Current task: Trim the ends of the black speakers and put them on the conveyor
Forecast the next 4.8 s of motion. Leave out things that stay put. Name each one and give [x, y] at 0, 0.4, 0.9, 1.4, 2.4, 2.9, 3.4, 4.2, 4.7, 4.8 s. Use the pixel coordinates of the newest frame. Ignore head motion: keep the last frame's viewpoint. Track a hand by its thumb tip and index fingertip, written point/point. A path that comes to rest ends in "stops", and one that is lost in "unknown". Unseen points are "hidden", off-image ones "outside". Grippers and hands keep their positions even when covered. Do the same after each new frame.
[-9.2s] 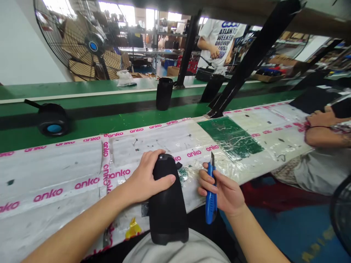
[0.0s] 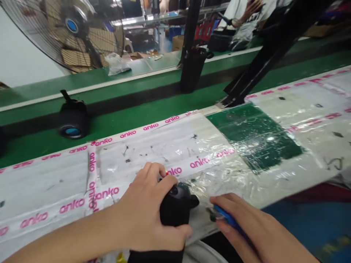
black fabric-covered speaker: [170, 225] [175, 218] [176, 217] [171, 231] [175, 225] [186, 231] [179, 237] [177, 243] [177, 236] [177, 235]
blue utility knife: [229, 219] [206, 214] [207, 212] [205, 211] [201, 209] [225, 228] [221, 229] [216, 232] [207, 222] [206, 220]
left hand: [188, 231]/[177, 192] [175, 225]/[181, 196] [184, 221]/[184, 203] [185, 217]/[182, 196] [185, 220]/[182, 203] [192, 230]/[195, 212] [176, 243]/[184, 188] [188, 240]/[169, 211] [186, 235]/[173, 207] [186, 235]/[173, 206]
right hand: [223, 219]/[211, 199] [223, 221]/[197, 202] [232, 232]/[204, 217] unknown

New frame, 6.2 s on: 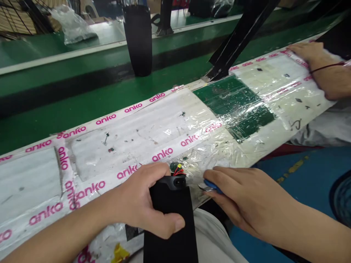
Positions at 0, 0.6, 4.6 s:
black fabric-covered speaker: [172, 222] [172, 217] [167, 193]
blue utility knife: [213, 187] [200, 191] [215, 180]
left hand: [179, 219]/[161, 193] [176, 220]/[164, 191] [170, 210]/[168, 164]
right hand: [207, 185]/[202, 185] [206, 187]/[197, 191] [217, 183]/[198, 169]

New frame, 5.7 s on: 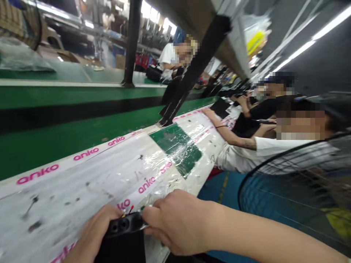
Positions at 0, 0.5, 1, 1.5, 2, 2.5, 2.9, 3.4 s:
blue utility knife: hidden [190, 228] [172, 236] [152, 245] [154, 234] [154, 223] [194, 200] outside
right hand: [149, 235]/[151, 224] [193, 224]/[182, 212] unknown

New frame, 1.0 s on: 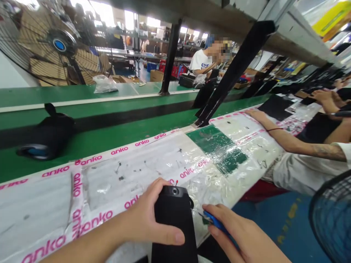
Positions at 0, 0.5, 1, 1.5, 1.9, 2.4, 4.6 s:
black fabric-covered speaker: [174, 228] [175, 219] [175, 217] [177, 222] [180, 244] [199, 240] [179, 239]
blue utility knife: [216, 203] [199, 203] [198, 202] [197, 198] [237, 182] [229, 230] [199, 228]
left hand: [186, 248]/[174, 195] [185, 240]/[175, 193] [184, 240]/[177, 190] [186, 236]/[176, 192] [189, 231]/[173, 199] [194, 238]/[181, 188] [181, 250]/[175, 208]

